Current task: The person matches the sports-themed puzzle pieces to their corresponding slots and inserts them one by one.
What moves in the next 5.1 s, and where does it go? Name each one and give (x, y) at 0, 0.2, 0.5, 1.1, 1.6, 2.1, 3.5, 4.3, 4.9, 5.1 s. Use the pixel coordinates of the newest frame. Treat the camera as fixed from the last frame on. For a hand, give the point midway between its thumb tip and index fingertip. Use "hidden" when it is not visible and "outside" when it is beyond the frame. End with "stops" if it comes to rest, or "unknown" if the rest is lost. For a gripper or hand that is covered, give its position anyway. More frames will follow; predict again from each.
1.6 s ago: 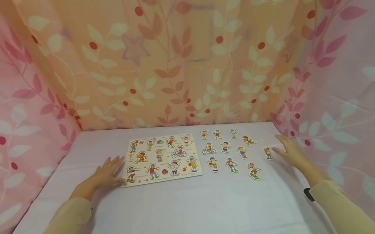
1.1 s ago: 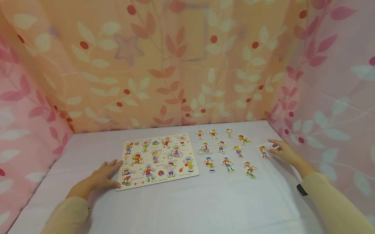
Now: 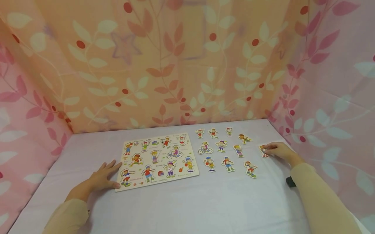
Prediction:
basketball player puzzle piece: (264, 151) (263, 151) (264, 151) (266, 147) (256, 144) (243, 142) (222, 140) (218, 141) (214, 138) (211, 138)
right hand: (265, 151) (264, 152) (265, 152) (266, 149) (255, 144) (242, 143) (220, 140) (217, 141) (213, 138) (209, 139)

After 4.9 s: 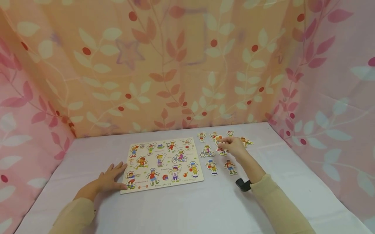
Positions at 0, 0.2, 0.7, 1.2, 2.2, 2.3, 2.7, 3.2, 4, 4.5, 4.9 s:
basketball player puzzle piece: (220, 143) (216, 144) (204, 145) (197, 146) (180, 145) (177, 145) (170, 145) (163, 145) (154, 147) (148, 147) (144, 147)
right hand: (218, 144) (215, 144) (202, 146) (195, 147) (176, 145) (174, 145) (166, 146) (159, 147) (150, 147) (143, 148) (140, 149)

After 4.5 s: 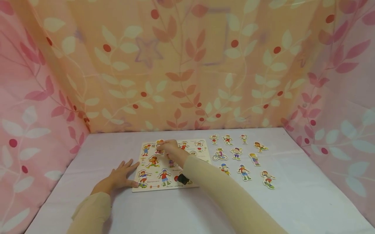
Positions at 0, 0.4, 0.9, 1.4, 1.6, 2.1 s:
basketball player puzzle piece: (160, 146) (156, 146) (151, 147) (146, 150) stops
right hand: (156, 147) (152, 148) (147, 148) (146, 148) (145, 150) (151, 151)

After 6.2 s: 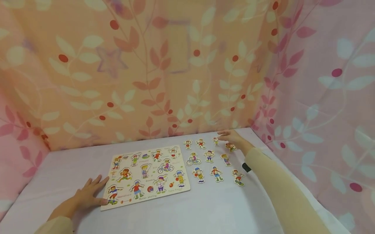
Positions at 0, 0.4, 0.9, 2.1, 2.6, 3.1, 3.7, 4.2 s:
badminton player puzzle piece in green shirt: (216, 141) (216, 141) (216, 141) (215, 141) (217, 141) (217, 144) (209, 145) (201, 147)
right hand: (218, 136) (217, 139) (216, 140) (214, 141) (215, 142) (216, 146) (207, 148) (198, 151)

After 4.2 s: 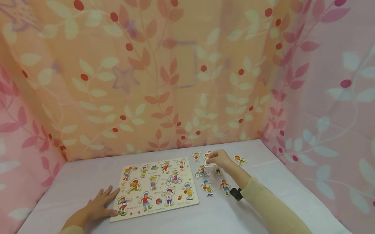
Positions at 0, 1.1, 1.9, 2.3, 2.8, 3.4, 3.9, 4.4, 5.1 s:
badminton player puzzle piece in green shirt: (209, 158) (194, 159) (182, 161) (176, 161) (168, 161) (161, 161) (156, 163) (152, 164) (146, 167)
right hand: (206, 161) (192, 163) (180, 163) (173, 163) (166, 162) (158, 163) (153, 165) (149, 165) (144, 169)

